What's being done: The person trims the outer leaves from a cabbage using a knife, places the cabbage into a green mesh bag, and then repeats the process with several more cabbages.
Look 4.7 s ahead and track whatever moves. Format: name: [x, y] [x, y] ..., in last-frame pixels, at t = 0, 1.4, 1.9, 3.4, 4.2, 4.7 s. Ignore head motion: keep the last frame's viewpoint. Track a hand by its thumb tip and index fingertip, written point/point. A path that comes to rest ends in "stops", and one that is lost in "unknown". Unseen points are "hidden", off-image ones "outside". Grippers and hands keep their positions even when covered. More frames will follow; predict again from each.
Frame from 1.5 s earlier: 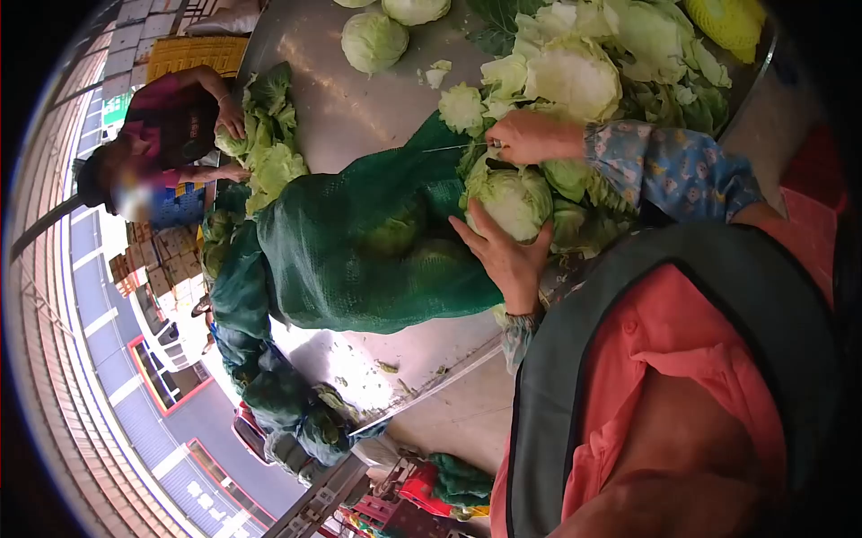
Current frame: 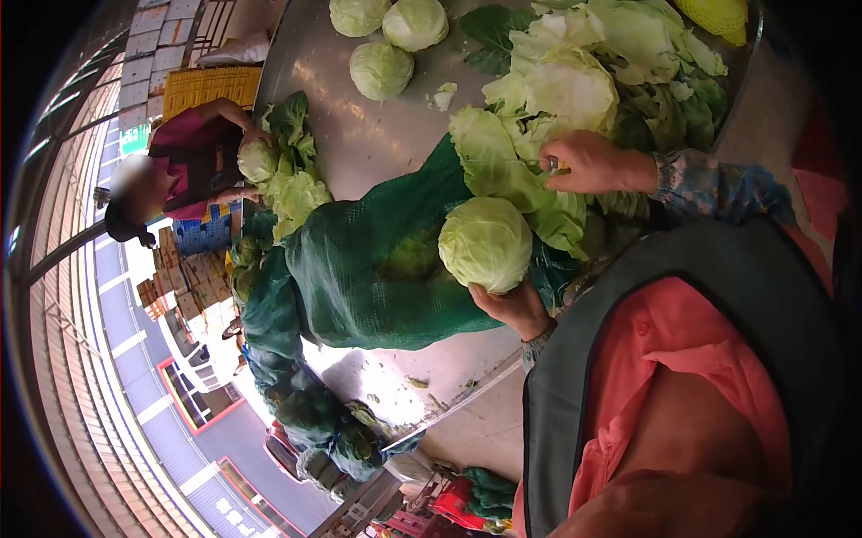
curved knife: [552, 163] [536, 172] [528, 158] [506, 146] [504, 218] [527, 96]
pale green cabbage: [485, 243] [536, 193] [539, 189] [524, 237] [550, 306] [537, 236]
left hand: [472, 282]/[465, 250] [569, 207]/[494, 187] [570, 205]/[495, 188] [544, 249]/[485, 251] [504, 296]/[502, 251] [547, 276]/[523, 220]
right hand: [551, 185]/[547, 164] [555, 176]/[576, 168] [550, 163]/[573, 155] [534, 147]/[530, 140] [548, 265]/[543, 252] [560, 138]/[529, 133]

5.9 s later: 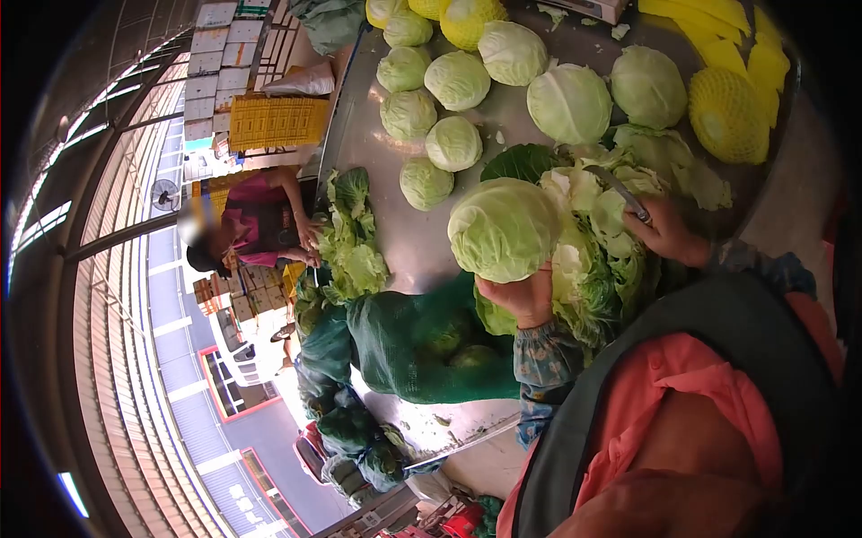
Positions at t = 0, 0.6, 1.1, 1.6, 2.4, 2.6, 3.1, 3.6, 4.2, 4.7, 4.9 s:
curved knife: [622, 195] [622, 202] [615, 211] [617, 215] [593, 227] [469, 316] [456, 357] [421, 352] [412, 353] [493, 345] [585, 345]
pale green cabbage: [502, 230] [482, 204] [416, 86] [442, 31] hidden hidden hidden hidden hidden hidden hidden
leafy green cabbage: [442, 336] [442, 336] [442, 336] [442, 336] [442, 336] [442, 336] [442, 336] [442, 336] [439, 369] [475, 356] [519, 316]
green mesh bag: [428, 343] [428, 343] [428, 343] [428, 343] [428, 343] [428, 343] [424, 362] [426, 361] [420, 360] [436, 347] [436, 347]
left hand: [472, 267]/[483, 220] [454, 247]/[461, 191] [446, 87]/[384, 89] [452, 60]/[424, 25] [477, 358]/[469, 349] [466, 357]/[459, 343] [455, 397]/[456, 396] [425, 402]/[432, 398] [422, 394]/[423, 386] [467, 417]/[439, 387] [472, 376]/[467, 345]
right hand: [626, 217]/[633, 216] [626, 223]/[633, 221] [627, 228]/[633, 226] [627, 231]/[633, 229] [594, 264]/[593, 261] [490, 349]/[480, 330] [465, 377]/[473, 372] [432, 373]/[433, 355] [409, 376]/[427, 363] [488, 381]/[478, 345] [552, 360]/[546, 320]

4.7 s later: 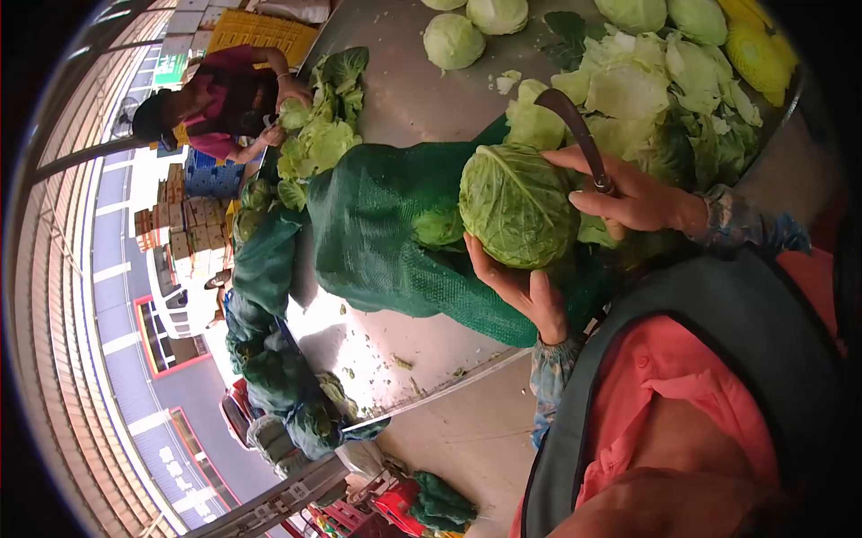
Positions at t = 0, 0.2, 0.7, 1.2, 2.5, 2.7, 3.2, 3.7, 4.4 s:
curved knife: [586, 144] [696, 159] [654, 92] [656, 155] [644, 108] [620, 95] [619, 90] [630, 119] [637, 113]
leafy green cabbage: [519, 206] [572, 163] [571, 182] [588, 182] [568, 179] [570, 194] [568, 201] [575, 171] [572, 172]
left hand: [540, 266]/[470, 235] [554, 188]/[539, 150] [592, 147]/[548, 138] [651, 165]/[577, 118] [620, 146]/[558, 129] [632, 179]/[564, 151] [604, 215]/[546, 186] [586, 179]/[575, 153] [633, 157]/[559, 154]
right hand: [577, 201]/[550, 158] [658, 180]/[644, 131] [679, 117]/[674, 108] [686, 165]/[692, 157] [660, 116]/[674, 114] [633, 98]/[646, 105] [644, 106]/[658, 124] [634, 145]/[635, 119] [649, 136]/[644, 115]

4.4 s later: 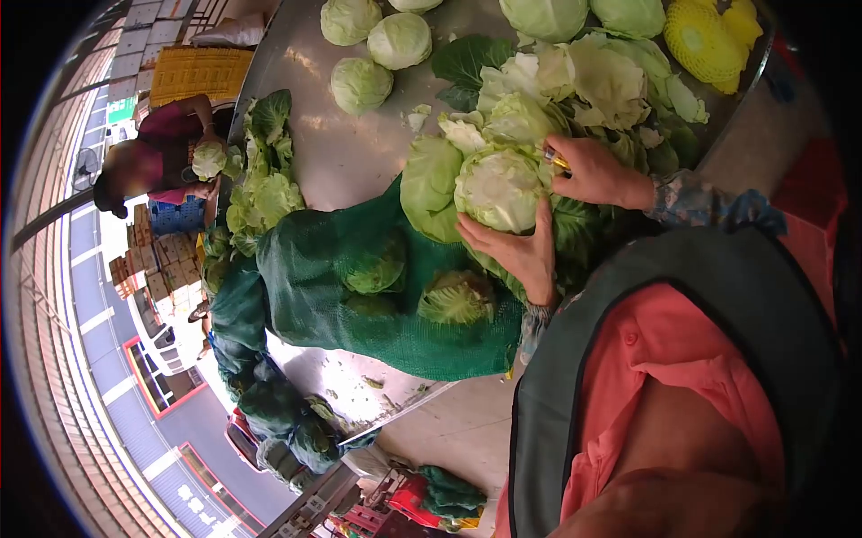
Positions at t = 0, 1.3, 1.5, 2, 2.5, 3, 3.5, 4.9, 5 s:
curved knife: [541, 152] [541, 216] [534, 210] [538, 190] [547, 160] [541, 101] [546, 219] [536, 176] [524, 167]
leafy green cabbage: [500, 192] [518, 200] [518, 197] [517, 199] [521, 199] [528, 230] [523, 209] [506, 205] [504, 207]
left hand: [538, 202]/[457, 215] [545, 216]/[468, 200] [548, 215]/[472, 194] [542, 211]/[469, 198] [544, 219]/[469, 201] [566, 255]/[483, 240] [555, 224]/[473, 219] [525, 215]/[459, 211] [523, 214]/[461, 208]
right hand: [556, 176]/[551, 152] [573, 228]/[583, 211] [565, 221]/[580, 203] [555, 203]/[574, 187] [565, 170]/[577, 162] [567, 124]/[580, 145] [578, 223]/[589, 207] [554, 183]/[570, 168] [543, 174]/[558, 160]

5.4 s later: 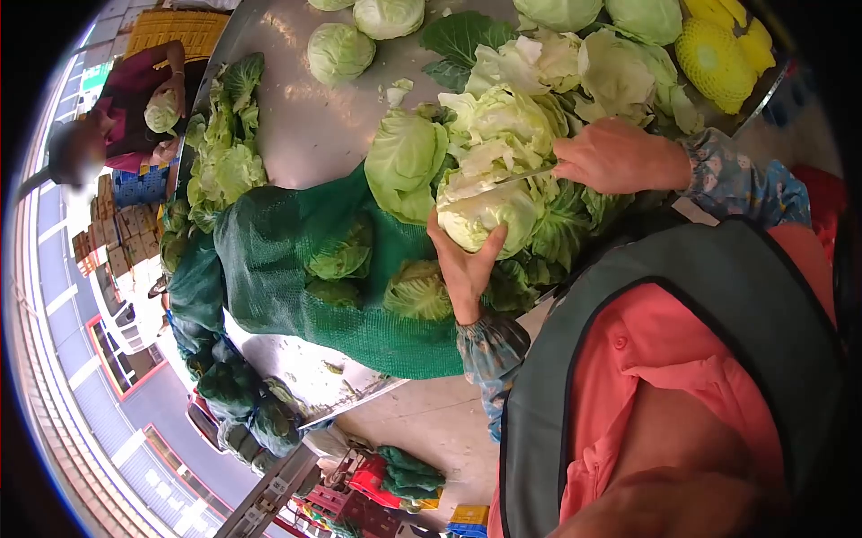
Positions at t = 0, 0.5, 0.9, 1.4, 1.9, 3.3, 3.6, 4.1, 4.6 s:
curved knife: [519, 178] [511, 185] [507, 181] [506, 176] [509, 167] [521, 226] [552, 167] [530, 118] [523, 115]
leafy green cabbage: [488, 210] [486, 203] [482, 205] [481, 205] [490, 210] [498, 255] [509, 229] [503, 167] [486, 169]
left hand: [502, 228]/[441, 207] [495, 214]/[430, 197] [496, 208]/[432, 191] [496, 203]/[428, 194] [507, 220]/[436, 206] [453, 273]/[456, 255] [480, 258]/[433, 239] [466, 186]/[452, 175] [439, 191]/[447, 173]
right hand: [560, 174]/[581, 160] [545, 191]/[564, 179] [540, 185]/[555, 171] [526, 176]/[545, 159] [535, 172]/[547, 159] [537, 267]/[524, 211] [565, 244]/[542, 157] [551, 174]/[539, 116] [547, 149]/[530, 120]

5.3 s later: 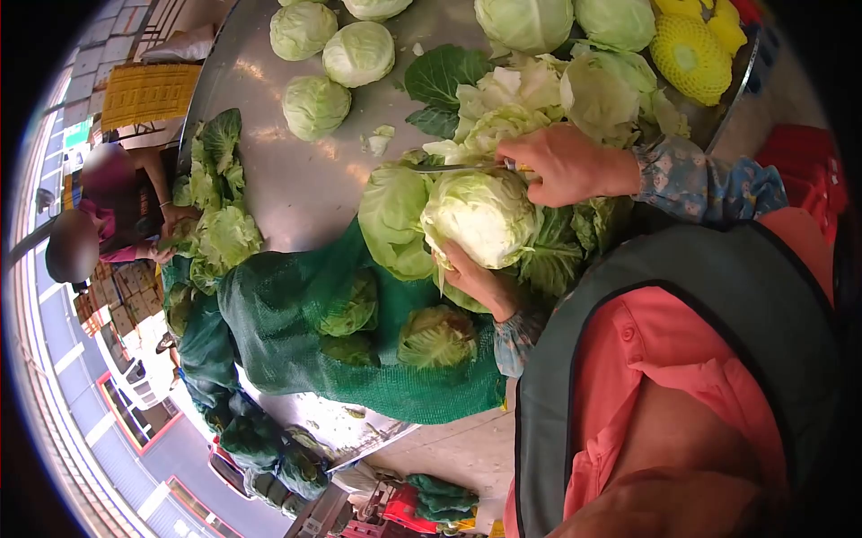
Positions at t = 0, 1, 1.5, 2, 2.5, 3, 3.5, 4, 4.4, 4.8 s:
curved knife: [482, 165] [563, 157] [537, 154] [523, 151] [526, 154] [526, 183] [503, 181] [517, 163] [526, 137] [529, 198]
leafy green cabbage: [480, 218] [502, 249] [528, 222] [483, 247] [460, 285] [531, 230] [520, 234] [490, 252] [469, 280] [507, 261]
left hand: [445, 243]/[441, 225] [535, 279]/[452, 237] [563, 244]/[475, 196] [482, 278]/[431, 267] [468, 323]/[443, 308] [560, 260]/[500, 207] [558, 245]/[471, 226] [502, 270]/[442, 266] [447, 307]/[450, 278] [547, 281]/[451, 261]
right hand: [530, 184]/[509, 157] [589, 191]/[579, 150] [544, 187]/[543, 160] [549, 171]/[554, 154] [553, 168]/[557, 153] [554, 247]/[526, 161] [540, 211]/[534, 179] [545, 199]/[536, 168] [555, 171]/[550, 137] [560, 266]/[525, 181]

